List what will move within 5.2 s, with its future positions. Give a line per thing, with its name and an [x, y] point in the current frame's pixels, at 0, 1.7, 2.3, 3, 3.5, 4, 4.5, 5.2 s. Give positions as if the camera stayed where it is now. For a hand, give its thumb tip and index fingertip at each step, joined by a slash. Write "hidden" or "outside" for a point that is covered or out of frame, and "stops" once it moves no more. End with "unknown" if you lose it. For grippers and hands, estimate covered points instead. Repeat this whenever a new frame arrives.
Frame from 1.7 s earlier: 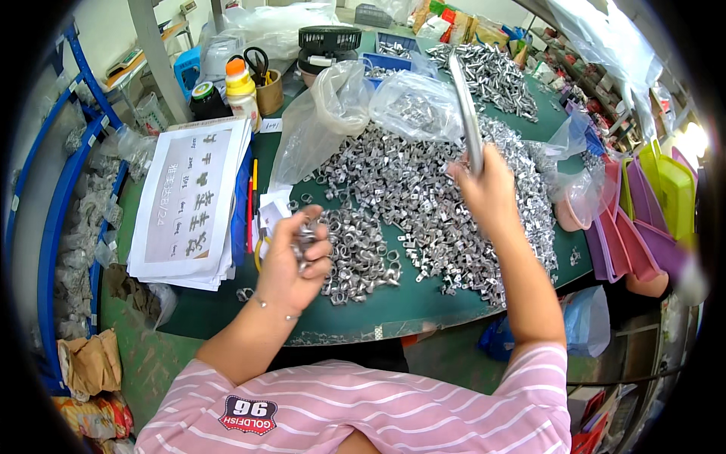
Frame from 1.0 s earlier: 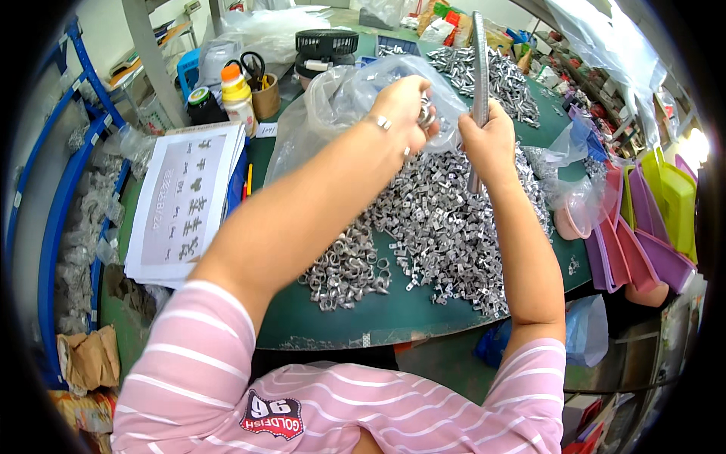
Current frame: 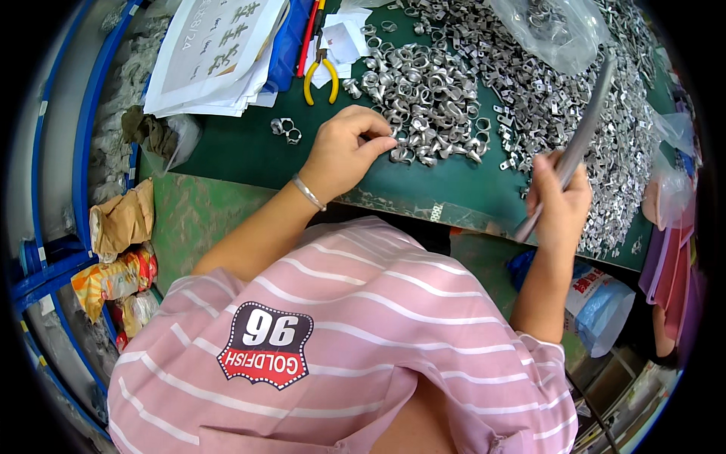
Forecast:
tapered steel ring mandrel: [576, 148] [412, 189] [480, 225] [466, 195] [453, 192] [445, 194] [441, 186] [416, 188]
silver ring: [396, 148] [381, 154] hidden hidden hidden hidden hidden hidden
silver ring: hidden hidden [400, 160] [400, 148] [371, 115] [380, 109] [369, 102] [397, 157]
left hand: [390, 142]/[385, 136] [367, 154]/[375, 128] [355, 129]/[357, 120] [396, 161]/[403, 138] [362, 102]/[374, 115] [360, 105]/[380, 107] [358, 91]/[370, 97] [393, 171]/[401, 148]
right hand: [539, 155]/[547, 166] [420, 225]/[429, 206] [477, 241]/[468, 240] [464, 213]/[458, 212] [453, 212]/[449, 211] [442, 215]/[440, 210] [437, 202]/[440, 196] [414, 207]/[419, 193]

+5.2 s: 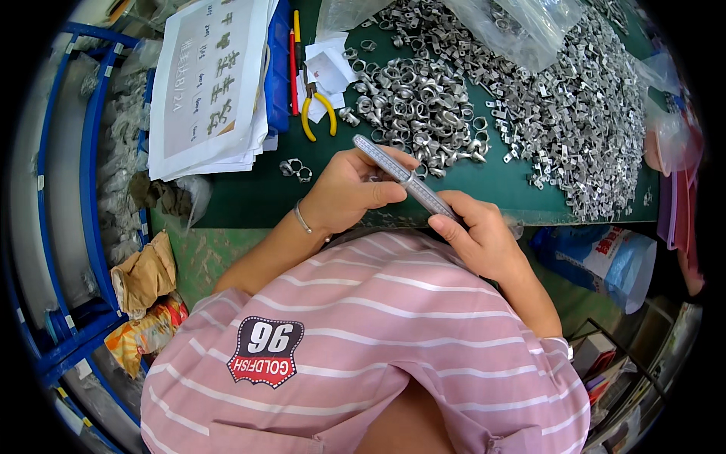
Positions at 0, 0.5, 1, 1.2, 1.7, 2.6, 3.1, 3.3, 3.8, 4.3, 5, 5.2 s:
tapered steel ring mandrel: [431, 201] [464, 207] [489, 197] [486, 197] [469, 195] [470, 199] [470, 199] [475, 202] [468, 199] [467, 201] [449, 208] [443, 208]
silver ring: [408, 179] [364, 133] hidden hidden hidden hidden hidden hidden hidden hidden hidden hidden
silver ring: hidden hidden [421, 168] [415, 174] [405, 155] [380, 205] stops
silver ring: hidden hidden hidden hidden hidden hidden hidden hidden [372, 149] [378, 150] [388, 149] [390, 162]
left hand: [408, 192]/[409, 166] [367, 147]/[368, 125] [418, 187]/[416, 168] [414, 180]/[413, 163] [389, 156]/[404, 162] [304, 177]/[302, 174] [350, 133]/[352, 122] [352, 123]/[353, 113] [365, 152]/[364, 146] [375, 148]/[377, 141] [375, 152]/[387, 136] [381, 168]/[391, 148]
right hand: [434, 220]/[435, 204] [465, 225]/[464, 210] [487, 213]/[484, 212] [484, 213]/[481, 211] [468, 212]/[464, 209] [470, 218]/[468, 214] [470, 217]/[467, 213] [474, 221]/[470, 216] [466, 217]/[464, 212] [465, 218]/[463, 214] [446, 223]/[449, 207] [441, 223]/[444, 208]

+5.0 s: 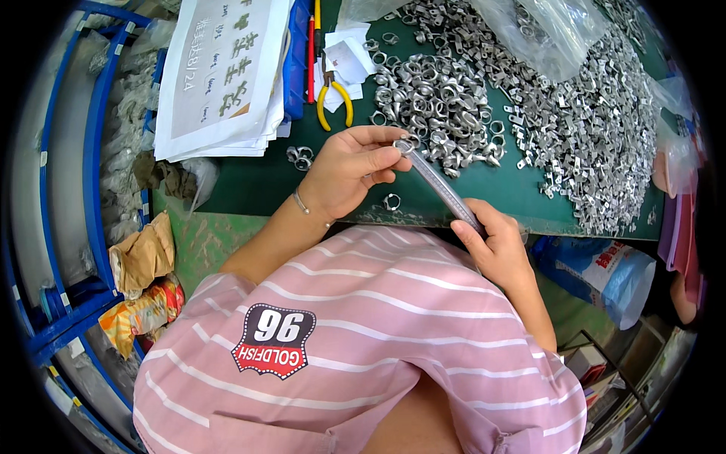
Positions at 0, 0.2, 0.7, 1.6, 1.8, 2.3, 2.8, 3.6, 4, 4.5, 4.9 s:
tapered steel ring mandrel: [461, 210] [455, 209] [442, 211] [483, 215] [481, 214] [479, 210] [464, 211] [443, 205] [489, 193] [479, 198] [476, 200]
silver ring: [404, 145] [406, 159] [415, 183] hidden hidden hidden hidden hidden hidden hidden hidden
silver ring: [378, 118] [378, 118] [378, 118] [378, 120] [383, 122] [408, 142] [404, 143] [414, 176] hidden hidden hidden
silver ring: hidden hidden hidden hidden hidden hidden hidden hidden [394, 129] [404, 139] [403, 141]
left hand: [391, 148]/[404, 132] [396, 164]/[407, 145] [412, 198]/[418, 178] [374, 127]/[377, 120] [379, 126]/[381, 120] [389, 129]/[409, 130] [401, 150]/[407, 135] [419, 186]/[417, 171] [385, 123]/[384, 122] [390, 135]/[398, 138] [395, 140]/[396, 128]
right hand: [456, 225]/[460, 208] [452, 225]/[455, 209] [444, 231]/[445, 212] [481, 229]/[480, 218] [480, 229]/[477, 216] [476, 226]/[474, 213] [464, 225]/[464, 208] [447, 223]/[444, 207] [487, 211]/[481, 203] [478, 214]/[473, 204] [476, 217]/[471, 205]

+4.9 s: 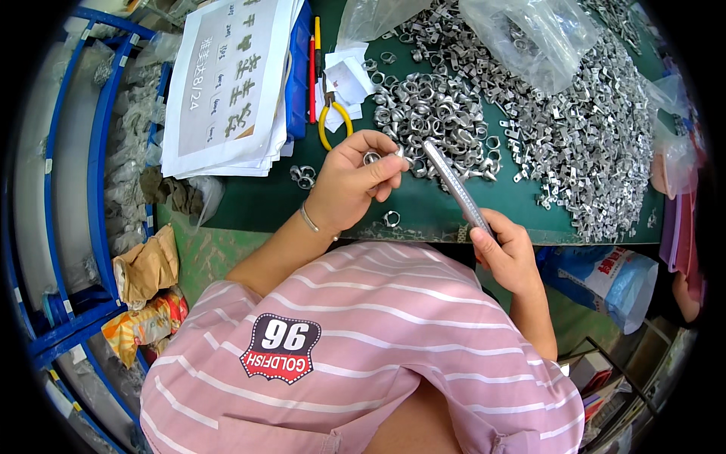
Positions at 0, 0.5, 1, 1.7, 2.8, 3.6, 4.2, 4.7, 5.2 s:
tapered steel ring mandrel: [473, 215] [468, 216] [457, 215] [485, 214] [467, 218] [461, 223] [455, 227] [444, 225] [492, 198]
silver ring: [402, 160] [402, 160] [428, 184] hidden hidden hidden hidden hidden hidden
silver ring: hidden hidden hidden hidden [400, 154] [400, 163] [402, 172] [414, 199] hidden
left hand: [393, 160]/[395, 147] [403, 169]/[405, 141] [412, 189]/[418, 176] [391, 152]/[391, 145] [382, 150]/[402, 139] [386, 151]/[404, 144] [396, 158]/[404, 161] [414, 223]/[415, 191] [396, 172]/[398, 164]
right hand: [473, 232]/[468, 219] [469, 234]/[464, 221] [459, 233]/[459, 211] [485, 229]/[480, 220] [467, 234]/[465, 221] [461, 239]/[460, 224] [452, 240]/[452, 223] [446, 241]/[446, 224] [490, 219]/[486, 204]

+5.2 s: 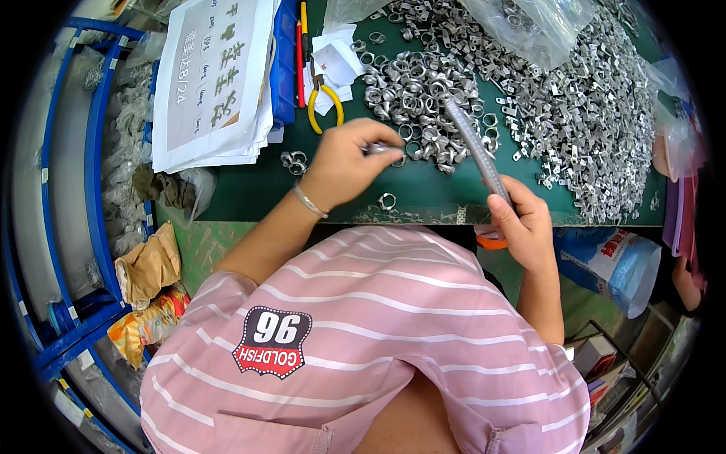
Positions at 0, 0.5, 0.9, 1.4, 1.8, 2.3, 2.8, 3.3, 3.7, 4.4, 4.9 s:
tapered steel ring mandrel: [491, 178] [471, 195] [460, 203] [450, 211] [491, 188] [475, 193] [465, 202] [455, 200] [459, 199] [527, 198] [602, 26]
clear plastic bag of rings: [529, 26] [529, 26] [529, 26] [529, 26] [529, 26] [529, 26] [529, 26] [529, 26] [529, 26] outside outside
silver ring: [398, 159] [395, 146] [396, 141] [420, 187] hidden hidden hidden hidden hidden hidden hidden
silver ring: hidden hidden hidden hidden hidden [403, 135] [405, 136] [422, 166] [433, 166] hidden hidden
left hand: [390, 153]/[392, 145] [384, 142]/[393, 130] [391, 149]/[399, 133] [418, 206]/[416, 182] [393, 131]/[390, 125] [385, 135]/[400, 130] [390, 137]/[406, 125] [415, 173]/[420, 156] [426, 174]/[427, 155] outside unknown
right hand: [490, 199]/[486, 185] [468, 212]/[465, 197] [457, 219]/[459, 200] [452, 230]/[450, 207] [489, 208]/[482, 197] [473, 211]/[469, 199] [463, 218]/[461, 202] [455, 218]/[457, 197] [462, 217]/[459, 199] [518, 212]/[518, 188] outside/[585, 5]

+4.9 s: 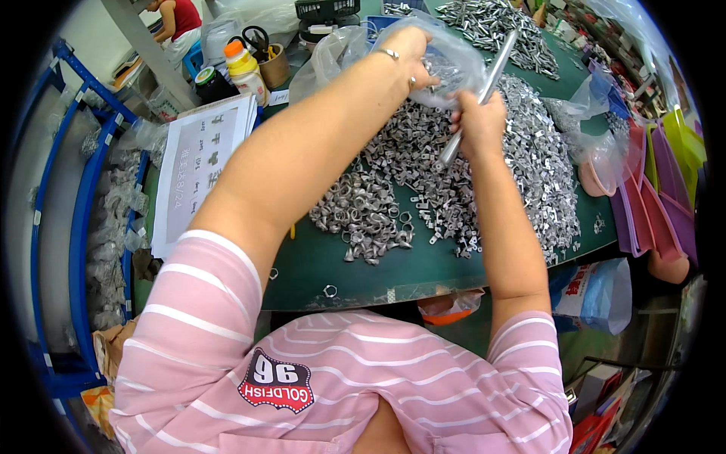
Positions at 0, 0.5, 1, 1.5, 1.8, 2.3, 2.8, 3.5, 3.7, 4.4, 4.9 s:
tapered steel ring mandrel: [482, 100] [486, 26] [366, 99] [406, 122] [444, 184] [473, 239] [470, 255] [460, 256] [456, 253] [433, 254] [438, 254]
clear plastic bag of rings: [437, 62] [405, 80] [311, 108] [314, 112] [313, 113] [320, 121] [308, 117] stops
left hand: [431, 36]/[434, 38] [366, 74]/[364, 58] [271, 106]/[279, 98] [275, 131]/[288, 106] [286, 125]/[294, 105] [282, 108]/[282, 81] [328, 168]/[330, 163] [352, 162]/[352, 154] [353, 163]/[350, 157] [370, 212]/[363, 200] [341, 184]/[340, 177]
right hand: [456, 89]/[466, 88] [457, 1]/[465, 7] [344, 89]/[347, 94] [389, 111]/[391, 116] [435, 172]/[434, 176] [466, 230]/[464, 231] [463, 246]/[462, 248] [451, 254]/[452, 256] [446, 254]/[447, 255] [421, 258]/[423, 256] [424, 258]/[428, 256]

